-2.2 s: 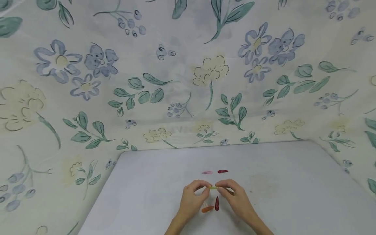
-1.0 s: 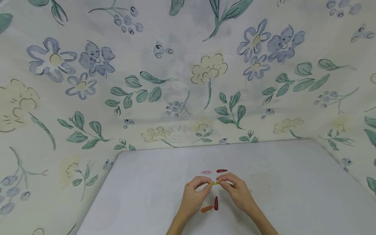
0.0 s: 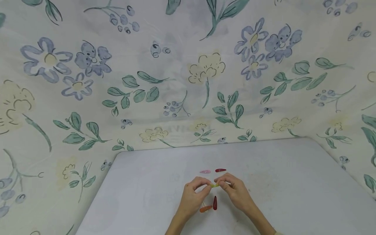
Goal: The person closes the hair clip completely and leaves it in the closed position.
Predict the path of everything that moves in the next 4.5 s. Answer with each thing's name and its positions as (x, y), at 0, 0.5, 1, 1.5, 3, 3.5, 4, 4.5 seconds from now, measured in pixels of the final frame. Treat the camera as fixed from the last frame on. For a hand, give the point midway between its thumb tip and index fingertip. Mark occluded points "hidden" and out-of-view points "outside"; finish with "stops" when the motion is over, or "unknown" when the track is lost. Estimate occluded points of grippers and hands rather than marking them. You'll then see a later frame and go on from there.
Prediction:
yellow snap hair clip: (214, 185) (214, 185) (213, 185) (213, 186) (205, 175) (205, 170) (206, 172) (206, 175)
left hand: (203, 184) (202, 184) (202, 184) (201, 185) (193, 174) (193, 169) (194, 172) (193, 175)
right hand: (207, 181) (206, 181) (206, 181) (206, 181) (199, 175) (198, 170) (198, 173) (198, 174)

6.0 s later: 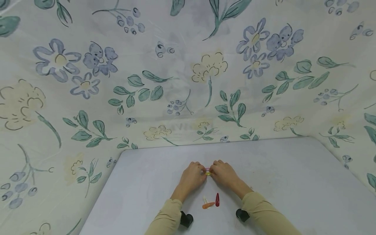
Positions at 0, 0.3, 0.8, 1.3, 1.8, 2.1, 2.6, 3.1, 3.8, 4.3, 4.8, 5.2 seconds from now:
dark red snap hair clip: (217, 200) (217, 200) (217, 200) (217, 200) (217, 200) (217, 200) (217, 200) (217, 200) (215, 196) (214, 194) stops
left hand: (196, 173) (196, 172) (197, 175) (194, 178) (196, 182) (199, 189) (203, 197) (204, 199) (204, 199) (201, 198) stops
right hand: (201, 172) (202, 172) (202, 175) (205, 177) (204, 181) (204, 186) (206, 191) (208, 195) (208, 193) stops

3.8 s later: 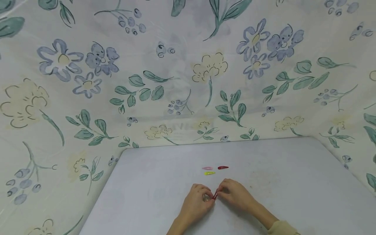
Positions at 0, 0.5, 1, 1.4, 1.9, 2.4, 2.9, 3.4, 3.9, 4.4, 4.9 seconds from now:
dark red snap hair clip: (215, 195) (214, 193) (214, 192) (214, 192) (215, 190) (214, 185) (215, 179) (215, 175) stops
left hand: (203, 198) (201, 196) (201, 195) (201, 195) (200, 189) (200, 183) (201, 179) (202, 175) stops
right hand: (208, 192) (206, 191) (206, 189) (206, 189) (207, 188) (207, 184) (208, 178) (209, 173) stops

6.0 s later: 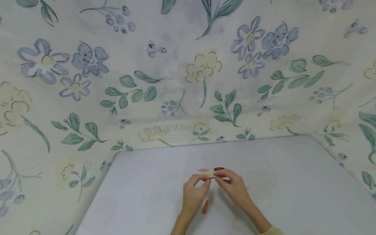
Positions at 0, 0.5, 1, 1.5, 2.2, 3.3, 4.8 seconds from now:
dark red snap hair clip: (212, 178) (211, 180) (211, 177) (217, 164) (218, 161) (218, 171) (219, 172)
left hand: (201, 179) (200, 181) (199, 177) (205, 164) (205, 162) (205, 171) (205, 171)
right hand: (205, 175) (204, 180) (204, 177) (208, 165) (212, 162) (212, 170) (213, 172)

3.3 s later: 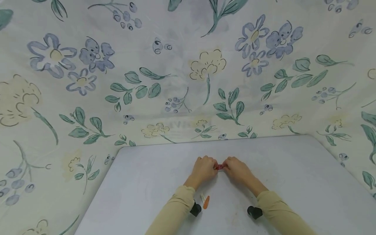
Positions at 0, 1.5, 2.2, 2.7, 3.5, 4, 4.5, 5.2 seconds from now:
left hand: (206, 168) (207, 168) (204, 170) (202, 171) (196, 184) (193, 192) (192, 196) (193, 196)
right hand: (214, 167) (215, 169) (220, 169) (216, 173) (203, 185) (198, 194) (197, 198) (199, 194)

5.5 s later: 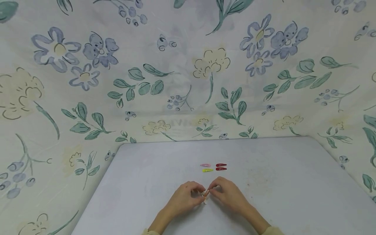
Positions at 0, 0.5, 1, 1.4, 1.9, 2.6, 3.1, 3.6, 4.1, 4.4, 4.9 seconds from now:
orange snap hair clip: (206, 193) (207, 189) (209, 185) (210, 183) (211, 181) (210, 174) (213, 172) (213, 169) stops
left hand: (195, 193) (196, 190) (195, 187) (196, 185) (197, 182) (197, 173) (199, 171) (201, 169) stops
right hand: (200, 189) (200, 186) (202, 183) (204, 180) (204, 178) (204, 173) (206, 170) (207, 168) stops

